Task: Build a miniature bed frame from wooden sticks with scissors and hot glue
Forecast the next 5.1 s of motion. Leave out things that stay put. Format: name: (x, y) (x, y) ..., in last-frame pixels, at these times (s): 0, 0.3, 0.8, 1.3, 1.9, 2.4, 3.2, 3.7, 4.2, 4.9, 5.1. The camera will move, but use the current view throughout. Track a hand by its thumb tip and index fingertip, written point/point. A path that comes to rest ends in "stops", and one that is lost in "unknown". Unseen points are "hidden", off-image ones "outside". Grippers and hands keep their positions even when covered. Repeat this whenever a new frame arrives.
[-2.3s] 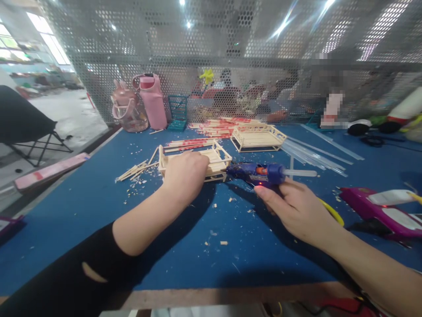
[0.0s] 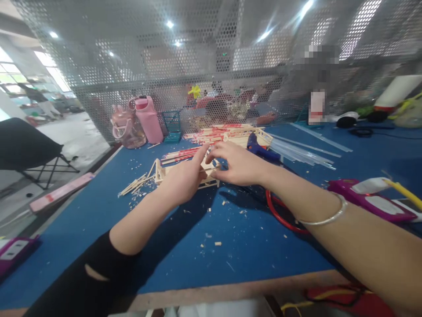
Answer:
left hand: (201, 175)/(205, 146) (199, 176)/(203, 143) (202, 177)/(206, 144) (174, 151)/(181, 139) (238, 241)/(236, 241) (242, 250)/(239, 254) (243, 251)/(239, 254) (241, 251)/(238, 253) (209, 184)/(220, 166) (213, 170)/(210, 149) (212, 171)/(211, 150)
right hand: (214, 172)/(207, 166) (217, 168)/(214, 171) (210, 177)/(208, 179) (224, 174)/(222, 170) (223, 176)/(222, 180) (217, 177)/(213, 179) (216, 177)/(214, 179) (219, 178)/(213, 177) (231, 168)/(226, 159) (229, 177)/(211, 162) (228, 177)/(210, 164)

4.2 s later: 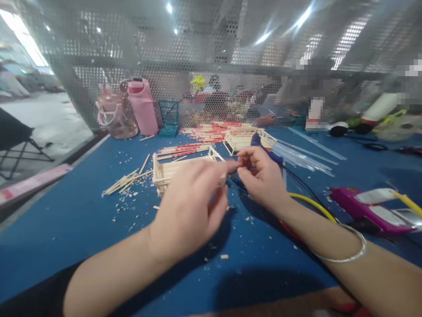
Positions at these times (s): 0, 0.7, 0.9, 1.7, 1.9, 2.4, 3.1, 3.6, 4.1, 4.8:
left hand: (222, 186)/(235, 165) (221, 169)/(217, 145) (219, 170)/(218, 147) (215, 171)/(219, 145) (215, 166)/(216, 143) (210, 176)/(217, 148) (214, 174)/(213, 139) (214, 173)/(213, 139) (213, 173)/(215, 142) (189, 161)/(188, 146)
right hand: (240, 168)/(234, 158) (236, 178)/(217, 160) (236, 178)/(216, 162) (234, 179)/(215, 162) (235, 180)/(216, 162) (238, 179)/(219, 161) (237, 179)/(218, 162) (236, 179)/(218, 163) (236, 180)/(217, 163) (249, 164)/(243, 143)

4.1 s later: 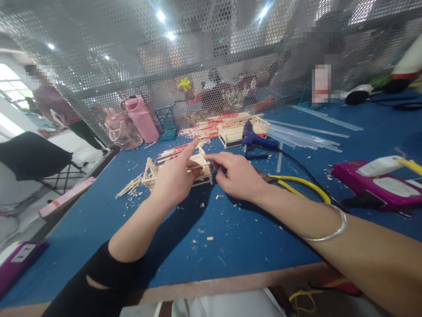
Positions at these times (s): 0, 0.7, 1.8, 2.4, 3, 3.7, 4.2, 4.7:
short wooden stick piece: hidden (156, 204) (175, 211) (205, 177) (203, 169) (206, 166) (205, 166) (211, 156)
left hand: (199, 169)/(197, 141) (170, 163)/(170, 150) (166, 207)/(172, 210) (196, 183)/(197, 148) (199, 174)/(204, 136) (198, 169)/(202, 140) stops
right hand: (219, 173)/(202, 160) (231, 157)/(222, 138) (217, 166)/(216, 162) (209, 175)/(211, 178) (205, 169)/(211, 173) (209, 166)/(211, 169) (207, 168)/(210, 172) (215, 157)/(216, 160)

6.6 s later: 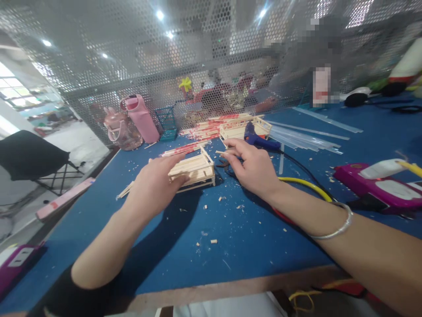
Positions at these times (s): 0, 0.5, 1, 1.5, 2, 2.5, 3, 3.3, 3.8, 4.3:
scissors with red and yellow handles: (284, 187) (284, 187) (284, 187) (284, 187) (284, 187) (284, 187) (284, 187) (284, 187) (275, 191) (285, 229)
short wooden stick piece: (221, 153) (215, 163) (216, 161) (213, 165) (203, 189) (200, 191) (202, 195) (200, 190) (204, 192) (220, 192)
left hand: (184, 175)/(183, 155) (116, 157)/(121, 151) (165, 197)/(143, 155) (159, 188)/(142, 154) (192, 196)/(194, 198) (200, 197)/(204, 203) (200, 199)/(208, 202) (200, 196)/(203, 200) (201, 195)/(199, 209) (223, 193)/(217, 207)
right hand: (225, 155)/(220, 151) (220, 163)/(218, 167) (221, 163)/(219, 167) (218, 166)/(217, 171) (207, 187)/(211, 190) (196, 194)/(202, 198) (269, 196)/(270, 192) (216, 199)/(212, 190) (278, 196)/(273, 179) (277, 255)/(252, 211)

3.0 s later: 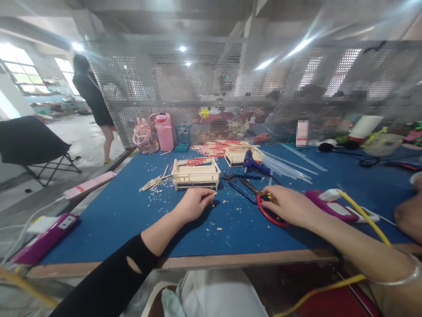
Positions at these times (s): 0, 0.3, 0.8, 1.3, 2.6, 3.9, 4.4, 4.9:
scissors with red and yellow handles: (264, 198) (264, 198) (266, 200) (272, 215) (257, 216) (267, 200) stops
short wooden stick piece: (214, 194) (213, 190) (218, 190) (233, 188) (236, 196) (222, 186) (215, 174) (215, 174)
left hand: (213, 196)/(218, 200) (213, 194)/(214, 198) (216, 192)/(212, 203) (237, 187)/(229, 199) (235, 198)/(238, 209) (223, 190)/(220, 192) (210, 180)/(213, 150) (212, 179)/(215, 152)
right hand: (262, 201)/(262, 200) (224, 198)/(221, 192) (268, 204)/(265, 192) (265, 232)/(251, 206) (242, 218)/(248, 214) (238, 192)/(234, 189) (218, 174)/(219, 178) (217, 176)/(221, 181)

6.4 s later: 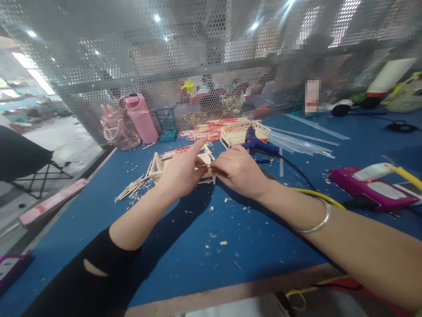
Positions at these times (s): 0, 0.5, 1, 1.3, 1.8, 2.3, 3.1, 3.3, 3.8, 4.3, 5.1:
scissors with red and yellow handles: (291, 195) (291, 195) (291, 195) (291, 195) (291, 195) (291, 195) (291, 195) (291, 195) (291, 195) (291, 195) (295, 203)
left hand: (204, 168)/(206, 138) (204, 167)/(207, 139) (204, 167)/(207, 138) (205, 168)/(207, 138) (204, 172)/(208, 138) (204, 167)/(207, 137) (204, 167)/(206, 137) (204, 169)/(207, 136) (195, 171)/(208, 136) (197, 197)/(201, 191) (208, 188)/(207, 192)
right hand: (213, 169)/(213, 172) (223, 169)/(212, 164) (215, 167)/(214, 169) (214, 168)/(214, 169) (213, 168)/(215, 169) (220, 138)/(220, 143) (212, 169)/(214, 172) (210, 168)/(213, 171) (214, 167)/(216, 170) (233, 166)/(242, 168) (289, 206)/(295, 198)

